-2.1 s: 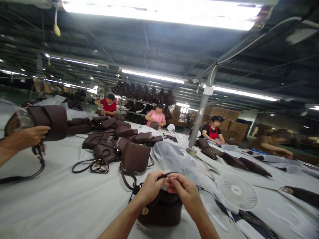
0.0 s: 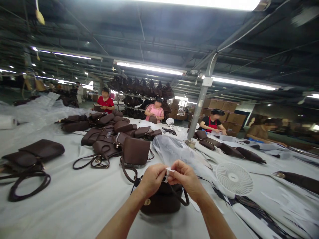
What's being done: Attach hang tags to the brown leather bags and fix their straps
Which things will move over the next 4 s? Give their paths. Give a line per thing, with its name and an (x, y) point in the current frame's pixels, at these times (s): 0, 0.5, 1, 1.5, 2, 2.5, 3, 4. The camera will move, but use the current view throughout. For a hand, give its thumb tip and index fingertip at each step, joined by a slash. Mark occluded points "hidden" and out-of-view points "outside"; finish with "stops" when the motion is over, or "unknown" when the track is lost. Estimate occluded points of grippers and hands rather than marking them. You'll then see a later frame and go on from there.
brown leather bag with strap: (161, 198) (162, 198) (162, 199) (163, 197) (164, 196) (162, 194) (164, 193) (167, 192)
white paper strip: (168, 173) (168, 172) (165, 176) (163, 168) (167, 162) (168, 163) (168, 163) (171, 174)
left hand: (167, 172)/(171, 176) (164, 172)/(163, 181) (163, 176)/(162, 184) (162, 167)/(163, 176) (169, 168)/(165, 175) (168, 163)/(166, 163) (168, 195)/(171, 182) (165, 192)/(168, 188)
right hand: (169, 170)/(173, 172) (167, 171)/(171, 173) (165, 171)/(164, 170) (170, 154)/(169, 155) (169, 147)/(166, 149) (168, 167)/(166, 145) (170, 169)/(162, 163) (173, 182)/(168, 180)

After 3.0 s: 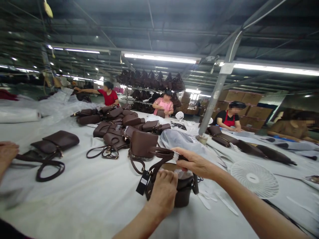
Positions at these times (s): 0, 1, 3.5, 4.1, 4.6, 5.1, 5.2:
white paper strip: (175, 157) (178, 169) hidden hidden hidden hidden hidden
left hand: (175, 189)/(178, 177) (171, 186)/(174, 183) (162, 185)/(160, 182) unknown
right hand: (177, 164)/(169, 157) (181, 178)/(175, 175) (159, 182)/(158, 180) (193, 178)/(190, 179) (176, 176)/(174, 173) (170, 175)/(170, 174) (170, 177)/(169, 176)

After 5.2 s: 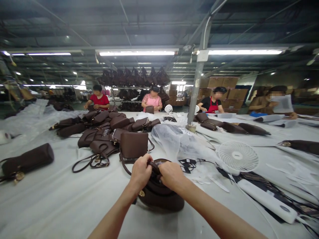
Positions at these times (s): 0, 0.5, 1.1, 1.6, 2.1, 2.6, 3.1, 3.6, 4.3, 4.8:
brown leather bag with strap: (161, 191) (160, 188) (163, 188) (165, 193) (163, 197) (164, 206) (162, 209) (160, 212) (164, 209) (163, 216)
left hand: (148, 165)/(152, 164) (152, 170)/(152, 168) (153, 166)/(155, 167) (156, 166)/(156, 167) (178, 180)/(178, 184) (189, 198)/(187, 193) (175, 189)/(180, 192) (165, 186)/(169, 190) (162, 176)/(167, 177) (148, 177)/(153, 178)
right hand: (162, 174)/(160, 173) (158, 177)/(155, 176) (184, 171)/(180, 167) (187, 180)/(184, 179) (182, 178)/(182, 180) (186, 191)/(181, 191) (172, 195)/(175, 192) (170, 199)/(172, 199) (173, 197)/(177, 197) (170, 207)/(175, 207)

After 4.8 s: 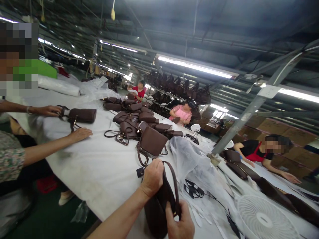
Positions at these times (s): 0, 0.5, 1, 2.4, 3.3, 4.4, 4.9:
brown leather bag with strap: (160, 204) (182, 218) (177, 212) (173, 209) (176, 213) (176, 213) (179, 215)
left hand: (161, 169)/(164, 172) (167, 188)/(171, 184) (165, 195)/(171, 186) (158, 197)/(161, 196) (162, 192)/(164, 193) (172, 200)/(176, 198) (173, 198)/(178, 204)

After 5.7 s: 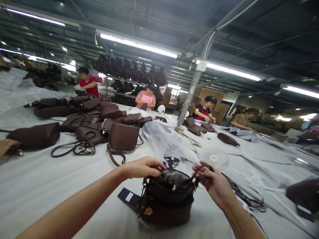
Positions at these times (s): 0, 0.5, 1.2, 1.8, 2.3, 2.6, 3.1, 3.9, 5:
brown leather bag with strap: (167, 202) (164, 205) (159, 199) (161, 200) (162, 201) (164, 199) (164, 199) (162, 198) (163, 195)
white paper strip: (174, 188) (172, 172) (169, 149) (168, 149) (165, 146) (165, 150) (186, 161) (172, 152) hidden
left hand: (159, 177)/(168, 174) (153, 166)/(157, 155) (163, 158)/(162, 162) (156, 159)/(160, 164) (149, 180)/(153, 173) (148, 174)/(153, 171) (152, 177)/(158, 172) (153, 149)/(163, 152) unknown
right hand: (203, 170)/(202, 162) (166, 177)/(164, 172) (170, 156)/(159, 146) (170, 153)/(163, 147) (171, 149)/(165, 142) (178, 148)/(165, 142) (197, 162)/(182, 155) (180, 148)/(175, 149) (181, 176)/(182, 182)

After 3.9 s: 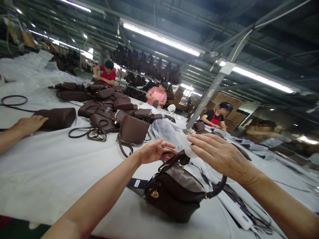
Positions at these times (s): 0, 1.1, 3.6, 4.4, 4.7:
brown leather bag with strap: (174, 195) (172, 191) (180, 193) (187, 196) (178, 197)
right hand: (199, 150)/(193, 151) (193, 178)/(193, 184) (169, 186)/(169, 185) (187, 172)/(188, 170) (189, 205)/(184, 194)

